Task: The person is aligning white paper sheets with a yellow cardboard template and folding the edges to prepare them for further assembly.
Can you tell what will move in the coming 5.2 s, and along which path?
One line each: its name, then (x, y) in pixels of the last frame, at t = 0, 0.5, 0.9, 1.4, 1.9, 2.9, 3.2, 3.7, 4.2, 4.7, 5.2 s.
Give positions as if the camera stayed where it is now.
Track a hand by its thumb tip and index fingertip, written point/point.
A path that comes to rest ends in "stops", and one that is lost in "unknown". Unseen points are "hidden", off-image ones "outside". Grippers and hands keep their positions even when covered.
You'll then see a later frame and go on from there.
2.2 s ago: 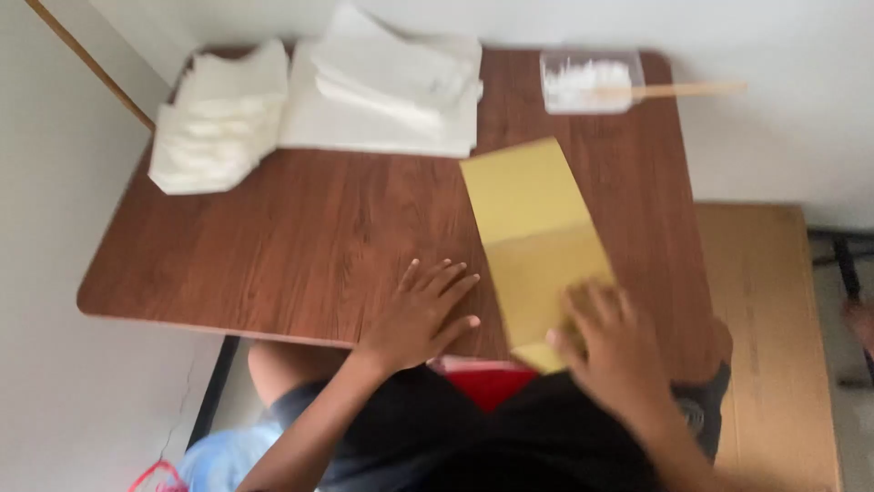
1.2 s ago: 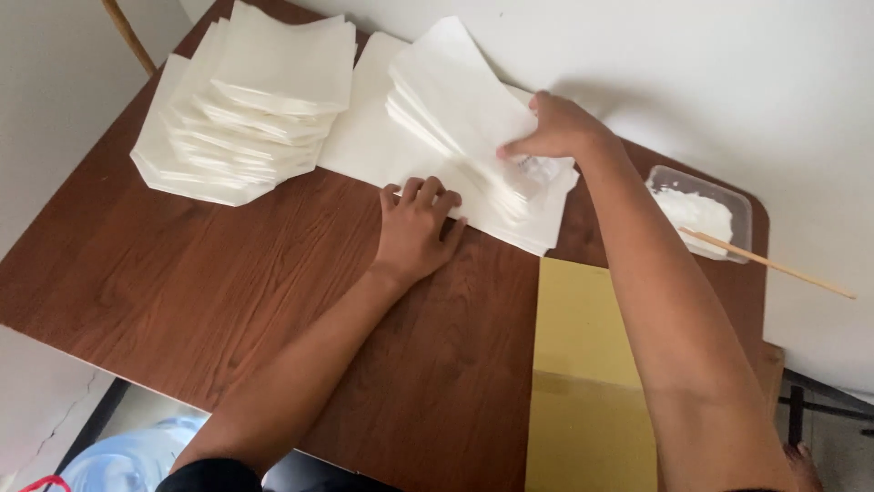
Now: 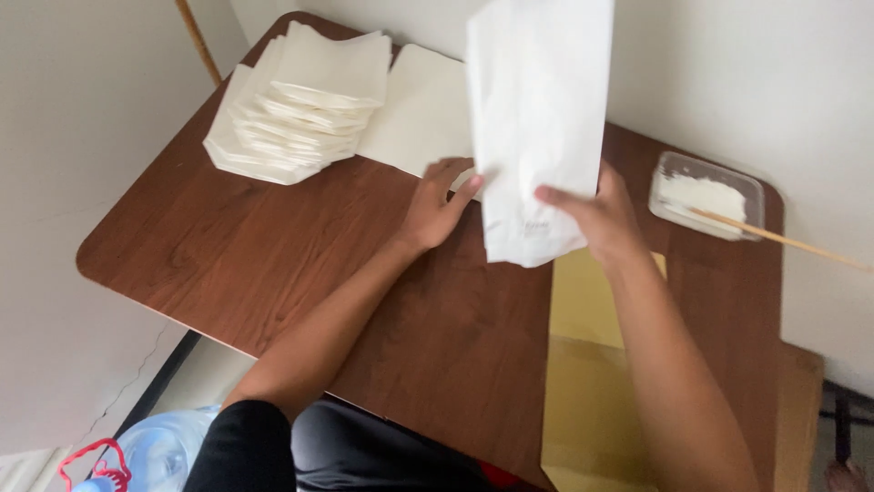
stack of white paper bags with printed logo: (537, 130) (538, 239) (505, 196) (556, 185) (572, 210) (263, 254) (246, 250) stops
white paper sheet: hidden hidden hidden hidden hidden (517, 146) (517, 146) (468, 138) (454, 129) (469, 135) (491, 133)
left hand: (483, 175)/(480, 166) (553, 267)/(516, 222) (531, 170)/(499, 174) (581, 252)/(535, 187) (615, 214)/(558, 182) (229, 272)/(182, 322) (334, 236)/(317, 233) (442, 195)/(428, 176) (467, 189)/(465, 150) (481, 195)/(479, 175) (469, 176)/(469, 140)
right hand: (528, 198)/(559, 170) (538, 296)/(568, 235) (569, 325)/(540, 298) (662, 325)/(624, 270) (637, 317)/(615, 284) (531, 339)/(518, 338) (548, 287)/(546, 270) (494, 236)/(522, 191) (475, 210)/(485, 149) (486, 216)/(522, 146) (537, 180)/(558, 156)

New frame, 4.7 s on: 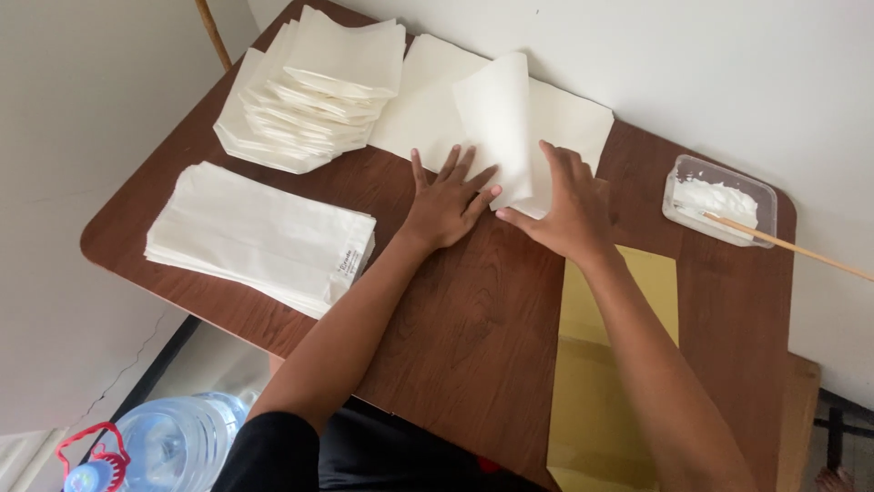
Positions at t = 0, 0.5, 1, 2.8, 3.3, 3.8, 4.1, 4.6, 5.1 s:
stack of white paper bags with printed logo: (259, 236) (259, 236) (259, 236) (279, 238) (293, 241) (327, 249) (361, 236) (643, 95) (593, 97)
white paper sheet: (492, 130) (513, 128) (544, 132) (602, 386) (602, 386) (602, 386) (606, 400) (606, 398) (601, 394)
left hand: (499, 191)/(495, 171) (488, 172)/(489, 135) (499, 204)/(497, 176) (216, 211)/(170, 224) (254, 246)/(187, 238) (263, 245)/(247, 231) (287, 235)/(270, 179) (604, 73)/(593, 31) (557, 70)/(542, 49)
right hand: (503, 213)/(542, 142) (554, 178)/(576, 154) (592, 181)/(593, 188) unknown

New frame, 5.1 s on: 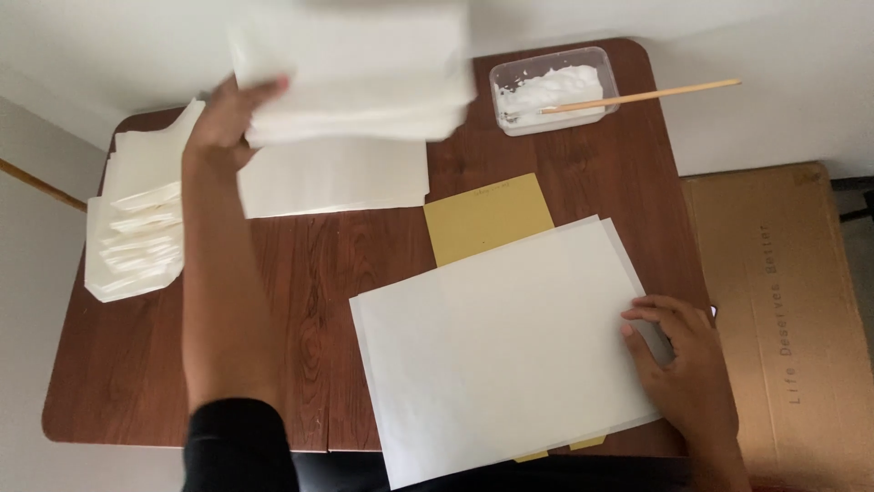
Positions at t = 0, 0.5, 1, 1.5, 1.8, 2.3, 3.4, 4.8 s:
yellow cardboard template: (489, 219) (489, 219) (489, 219) (489, 219) (489, 219) (489, 219) (489, 219) (817, 282)
stack of white paper bags with printed logo: (355, 75) (334, 120) stops
white paper sheet: (503, 344) (506, 340) (504, 356) (502, 356) (450, 330) (352, 341) hidden (336, 316)
white paper sheet: hidden hidden hidden outside outside outside (285, 363) hidden
left hand: (287, 80)/(280, 63) (386, 293)/(369, 248) (390, 331)/(372, 315) (379, 348)/(383, 335) (374, 379)/(376, 375) outside unknown
right hand: (628, 330)/(624, 318) (636, 315)/(658, 300) (632, 320)/(647, 303) (640, 331)/(657, 304) (629, 343)/(672, 283) (553, 453)/(548, 379) (337, 419)/(326, 375) (865, 426)/outside

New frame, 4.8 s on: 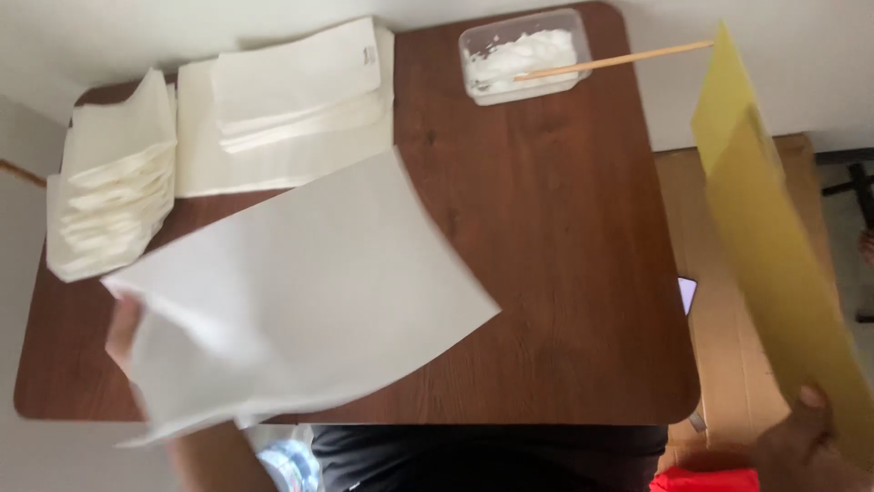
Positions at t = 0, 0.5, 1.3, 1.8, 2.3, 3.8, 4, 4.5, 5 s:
yellow cardboard template: (778, 253) (682, 254) (492, 257) (496, 253) (490, 238) (465, 232) (464, 233) (464, 227) (473, 227)
white paper sheet: (300, 294) (392, 292) (422, 304) (417, 316) (418, 297) stops
white paper sheet: hidden (228, 368) (284, 306) (242, 306) stops
left hand: (219, 259)/(245, 253) (289, 268)/(243, 255) (360, 282)/(329, 231) (321, 280)/(290, 233) (404, 312)/(402, 249) (407, 302)/(401, 251) (405, 303)/(404, 252) (406, 308)/(407, 243) (405, 309)/(408, 242)

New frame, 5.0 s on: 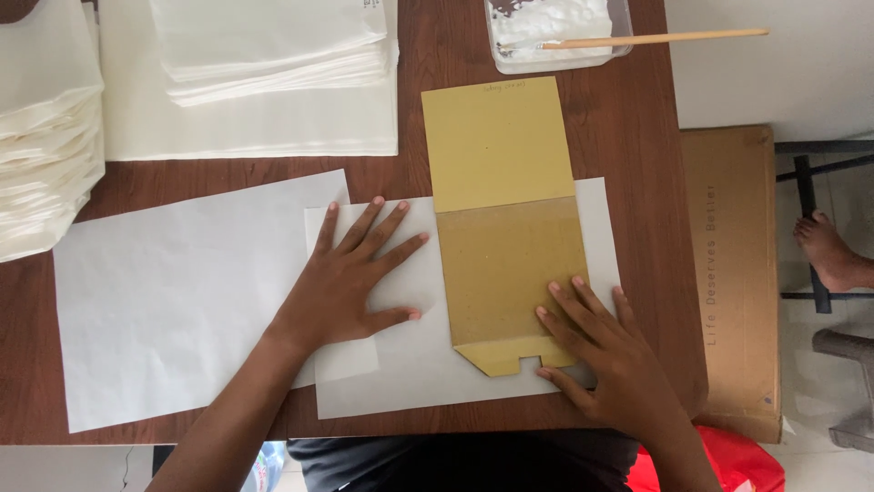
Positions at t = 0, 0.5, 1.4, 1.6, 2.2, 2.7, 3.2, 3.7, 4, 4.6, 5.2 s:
yellow cardboard template: (509, 225) (509, 223) (512, 223) (514, 221) (513, 219) (514, 223) (516, 221) (516, 220) (516, 218) (514, 184) (514, 184)
white paper sheet: (434, 292) (432, 292) (433, 302) (434, 303) (435, 304) (438, 307) (428, 309) (431, 313) (437, 311) (536, 328) (540, 321)
left hand: (419, 313)/(424, 235) (419, 315)/(424, 238) (418, 327)/(423, 245) (418, 329)/(424, 245) (415, 333)/(417, 238) (413, 333)/(415, 235) (374, 270)/(328, 213) (351, 288)/(332, 190) (369, 305)/(388, 282) (572, 313)/(586, 296) (550, 306)/(584, 240)
right hand: (539, 369)/(537, 309) (539, 365)/(536, 311) (548, 365)/(561, 308) (549, 364)/(562, 306) (552, 363)/(564, 303) (556, 367)/(565, 307) (558, 367)/(565, 310) (559, 360)/(569, 308) (557, 361)/(569, 307) (594, 362)/(580, 299) (597, 355)/(620, 291)

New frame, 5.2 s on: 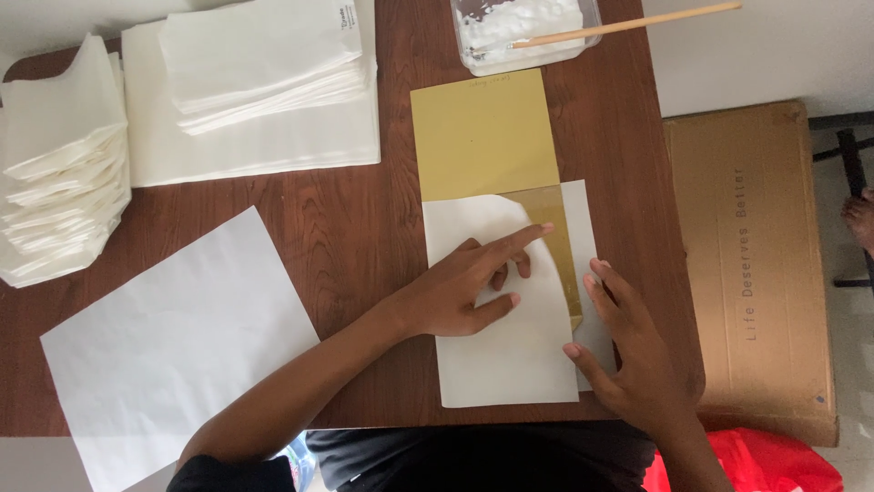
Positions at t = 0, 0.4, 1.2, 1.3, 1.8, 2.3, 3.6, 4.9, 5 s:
yellow cardboard template: (492, 180) (492, 180) (492, 180) (492, 180) (492, 180) (492, 180) (492, 219) stops
white paper sheet: (508, 312) (504, 299) (495, 309) (496, 308) (488, 290) (491, 306) (494, 349) stops
left hand: (517, 297)/(544, 229) (473, 256)/(493, 232) (460, 314)/(460, 238) (465, 322)/(465, 241) (467, 309)/(483, 253) (468, 311)/(470, 244) (485, 370)/(479, 279) stops
right hand: (570, 344)/(586, 279) (561, 330)/(549, 299) (573, 313)/(569, 282) (576, 290)/(571, 263) (428, 369)/(402, 344) (504, 232)/(506, 212) (443, 147)/(460, 116) (451, 122)/(464, 112) (450, 121)/(465, 112)

